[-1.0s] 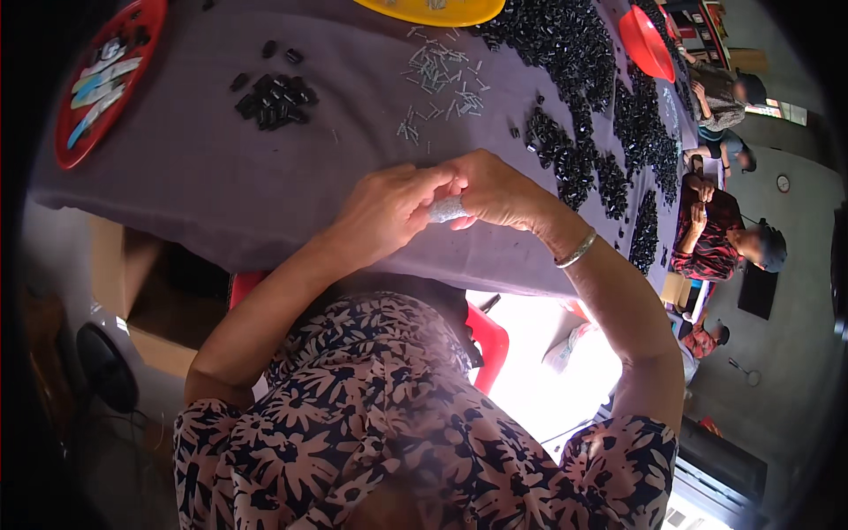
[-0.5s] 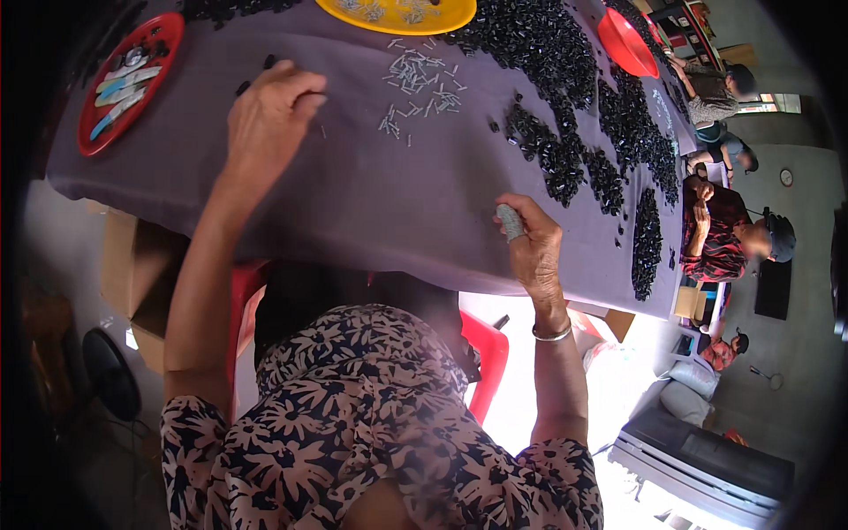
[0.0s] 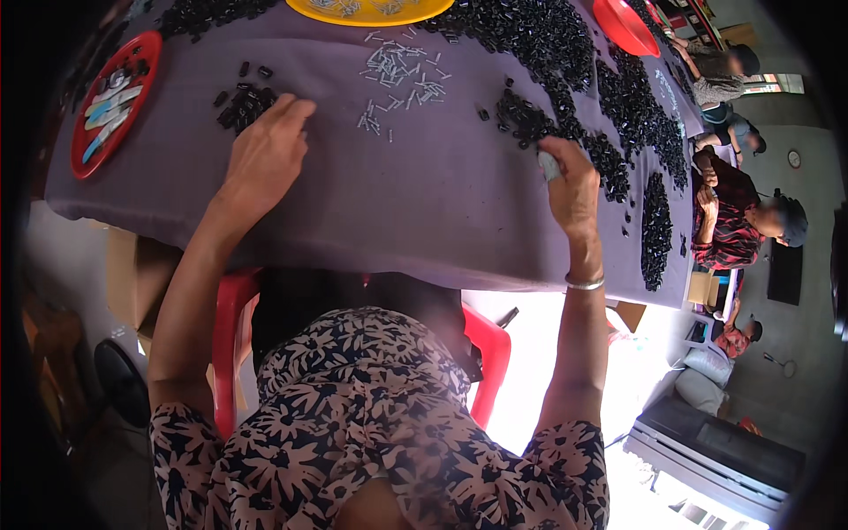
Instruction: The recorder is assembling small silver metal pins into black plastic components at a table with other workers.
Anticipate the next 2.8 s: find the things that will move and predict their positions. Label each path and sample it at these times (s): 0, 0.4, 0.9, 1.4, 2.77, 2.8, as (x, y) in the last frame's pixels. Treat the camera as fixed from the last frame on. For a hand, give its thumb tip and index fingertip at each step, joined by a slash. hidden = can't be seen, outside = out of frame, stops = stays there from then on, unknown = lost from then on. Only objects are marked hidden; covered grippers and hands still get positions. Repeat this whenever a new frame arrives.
small black plastic component: hidden hidden (382, 193) hidden (359, 174) (362, 171)
left hand: (297, 133)/(311, 111) (354, 145)/(367, 118) (385, 207)/(387, 186) (368, 180)/(366, 169) (357, 177)/(365, 129) (356, 178)/(363, 130)
right hand: (547, 157)/(544, 142) (530, 144)/(520, 131) (391, 200)/(387, 193) (414, 125)/(409, 121) (372, 169)/(373, 164) (371, 170)/(373, 164)

